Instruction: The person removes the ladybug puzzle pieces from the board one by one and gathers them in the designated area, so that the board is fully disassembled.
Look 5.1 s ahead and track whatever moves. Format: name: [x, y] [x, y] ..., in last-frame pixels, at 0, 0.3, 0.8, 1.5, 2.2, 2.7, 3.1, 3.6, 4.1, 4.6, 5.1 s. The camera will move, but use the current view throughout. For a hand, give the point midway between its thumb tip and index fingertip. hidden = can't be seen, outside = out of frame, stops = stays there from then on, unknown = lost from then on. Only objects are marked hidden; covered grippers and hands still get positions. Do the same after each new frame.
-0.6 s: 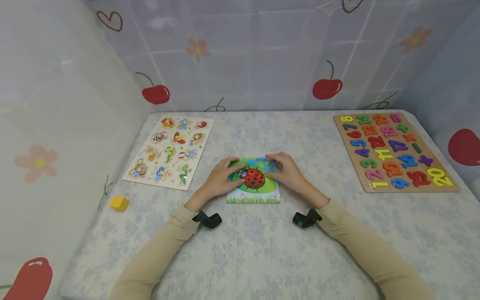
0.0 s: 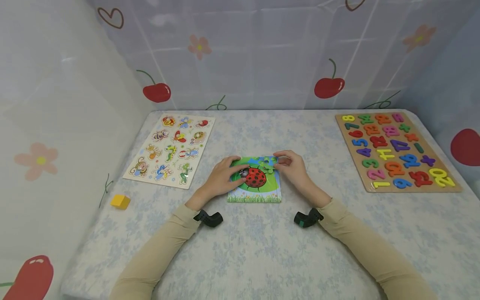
blue and green corner puzzle piece: [269, 164] [294, 153] [333, 160] stops
blue, green and red edge puzzle piece: [253, 163] [253, 163] [253, 163] [253, 163] [253, 163] [254, 163] [253, 162] [252, 161] [252, 161] [258, 160] [304, 156]
right hand: [277, 159] [302, 149] [340, 153] [322, 152] [264, 162] [263, 165] [263, 163] [263, 163] [264, 162] [269, 158] [315, 154]

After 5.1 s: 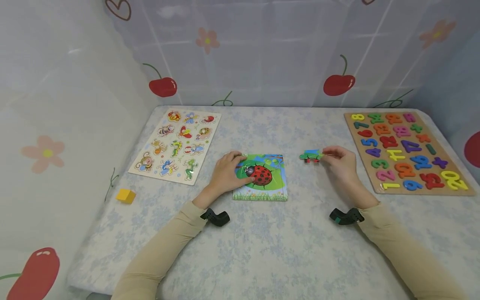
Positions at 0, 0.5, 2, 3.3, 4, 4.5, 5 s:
green corner puzzle piece with antenna: [243, 162] [243, 162] [244, 160] [290, 156] stops
right hand: [323, 153] [328, 154] [252, 160] [295, 149] [295, 152] [281, 173] [279, 176]

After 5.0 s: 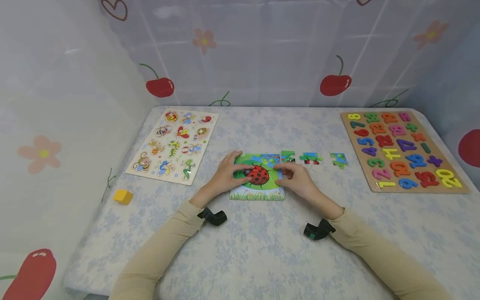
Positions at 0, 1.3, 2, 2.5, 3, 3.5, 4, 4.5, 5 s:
light green puzzle piece with red tab: [271, 175] [272, 175] [272, 173] [296, 170] [343, 180] stops
left hand: [254, 174] [256, 179] [264, 185] [260, 183] [260, 180] [256, 176] stops
right hand: [276, 175] [279, 171] [280, 170] [305, 166] [351, 173] [343, 169] [282, 171] [259, 175] [260, 174]

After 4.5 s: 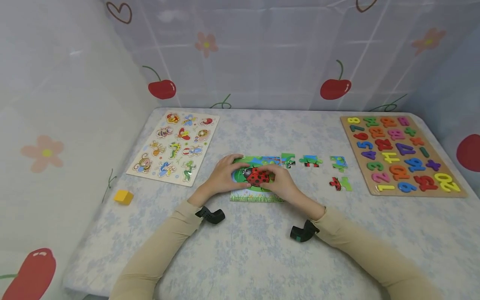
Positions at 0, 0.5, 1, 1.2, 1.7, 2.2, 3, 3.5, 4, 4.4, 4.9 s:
red black-spotted puzzle piece: [257, 176] [258, 175] [268, 171] [289, 172] [314, 177] stops
green puzzle piece with ladybug face: [241, 177] [241, 177] [241, 177] [241, 177] [241, 177] [241, 177] [241, 177] [242, 177] [261, 167] [288, 170] [289, 179]
right hand: [260, 177] [260, 176] [275, 167] [294, 167] [320, 173] [315, 173] [250, 175] [247, 175] [261, 166] [296, 168] [296, 172]

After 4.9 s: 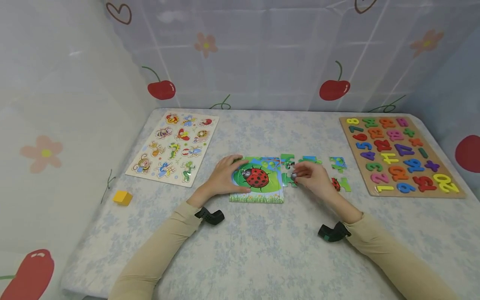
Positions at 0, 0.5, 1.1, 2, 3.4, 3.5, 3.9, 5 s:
light green corner puzzle piece with grass: [275, 196] [275, 196] [273, 195] [307, 195] [348, 206] stops
grass edge puzzle piece with ladybug legs: [257, 197] [257, 197] [257, 197] [257, 197] [257, 197] [257, 197] [255, 196] [291, 192]
left hand: [251, 175] [252, 175] [252, 177] [252, 176] [243, 163] [243, 164] [246, 169] [246, 171]
right hand: [296, 173] [282, 182] [275, 193] [314, 189] [288, 188] [278, 187] [260, 189] [299, 186]

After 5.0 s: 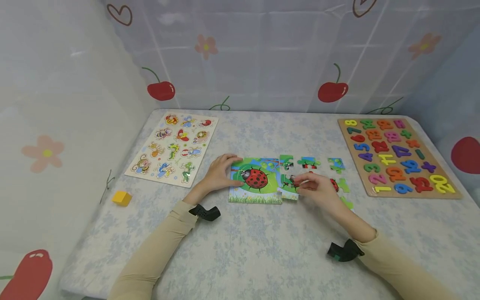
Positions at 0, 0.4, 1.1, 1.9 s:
grass edge puzzle piece with ladybug legs: [289, 193] [317, 206] stops
right hand: [298, 186] [323, 197] [296, 190] [243, 192]

